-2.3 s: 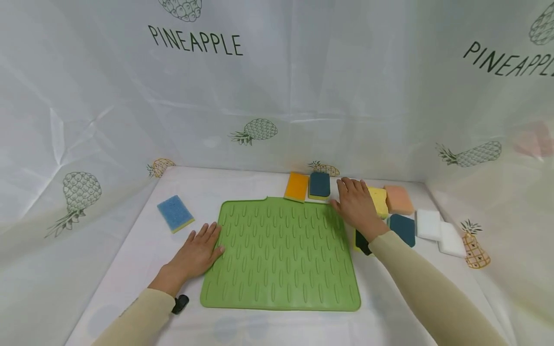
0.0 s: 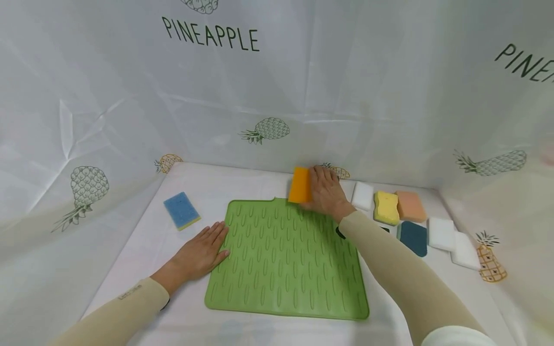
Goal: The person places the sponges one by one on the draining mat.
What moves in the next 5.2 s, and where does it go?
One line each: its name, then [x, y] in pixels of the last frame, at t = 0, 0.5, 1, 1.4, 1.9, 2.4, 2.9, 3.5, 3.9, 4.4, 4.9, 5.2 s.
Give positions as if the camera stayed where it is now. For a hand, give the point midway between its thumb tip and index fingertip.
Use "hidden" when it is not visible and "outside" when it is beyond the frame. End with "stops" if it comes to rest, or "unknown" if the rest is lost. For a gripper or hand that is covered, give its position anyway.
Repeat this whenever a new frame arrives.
orange sponge: [299, 185] [285, 200] [271, 209] [253, 216] [245, 219] stops
right hand: [307, 188] [291, 202] [276, 210] [256, 216] [248, 220] [245, 220] [246, 219] [308, 186] [337, 189] stops

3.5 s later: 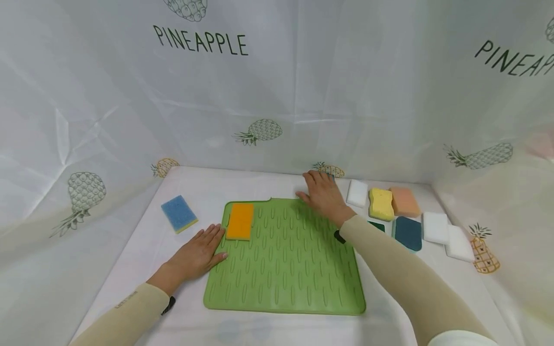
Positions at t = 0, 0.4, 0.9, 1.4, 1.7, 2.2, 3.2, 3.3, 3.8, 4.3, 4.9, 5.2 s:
dark blue and yellow sponge: [323, 186] [323, 186] [325, 186] [325, 188] [324, 188] [319, 188] [300, 200] [296, 203] [276, 212] [263, 219] stops
right hand: [302, 185] [332, 188] [334, 187] [332, 189] [332, 190] [327, 190] [307, 202] [302, 204] [280, 214] [266, 219] stops

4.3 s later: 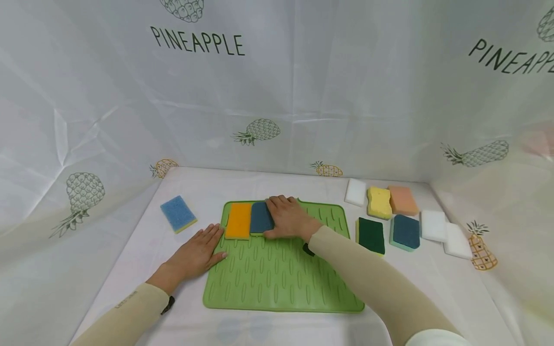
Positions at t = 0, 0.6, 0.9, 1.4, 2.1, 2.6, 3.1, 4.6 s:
right hand: [265, 218] [266, 219] [266, 220] [266, 220] [267, 217] [315, 190] [362, 191] [364, 193]

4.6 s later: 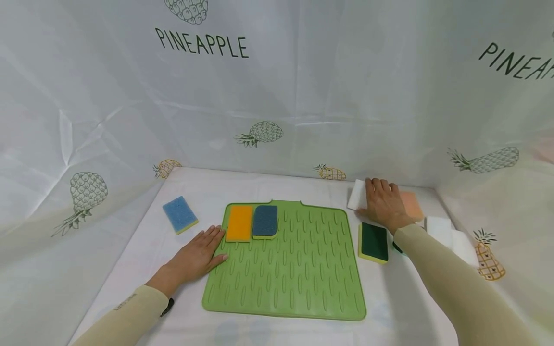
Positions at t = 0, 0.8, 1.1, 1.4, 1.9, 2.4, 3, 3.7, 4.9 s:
white sponge: [357, 195] [356, 192] [350, 190] [340, 191] [313, 201] [294, 215] [289, 222] stops
right hand: [368, 197] [366, 194] [358, 193] [347, 193] [319, 202] [297, 215] [291, 223] [291, 224] [302, 209]

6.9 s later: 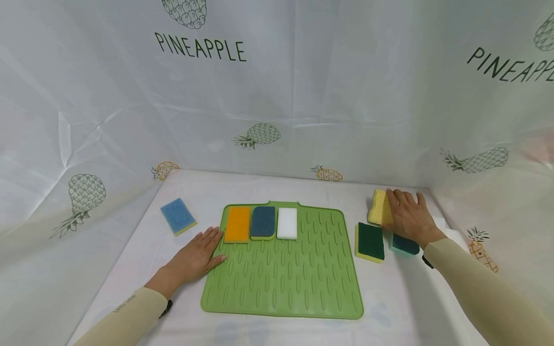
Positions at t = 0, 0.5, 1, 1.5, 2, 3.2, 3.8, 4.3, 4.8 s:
yellow sponge: [379, 208] [378, 203] [372, 196] [353, 197] [330, 207] [310, 222] stops
right hand: [392, 212] [389, 208] [383, 200] [361, 201] [336, 208] [314, 222] [313, 222] [314, 218] [346, 200]

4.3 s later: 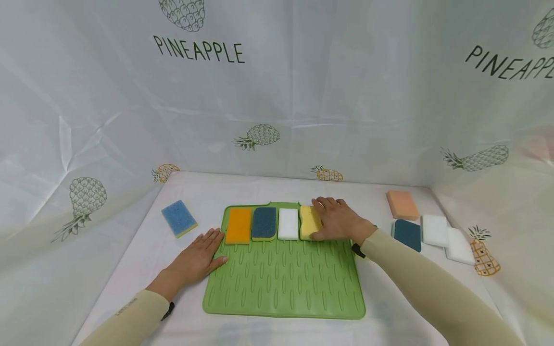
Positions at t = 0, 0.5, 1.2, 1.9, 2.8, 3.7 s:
right hand: [314, 218] [346, 200] [414, 208] [415, 205] [421, 207] [410, 201]

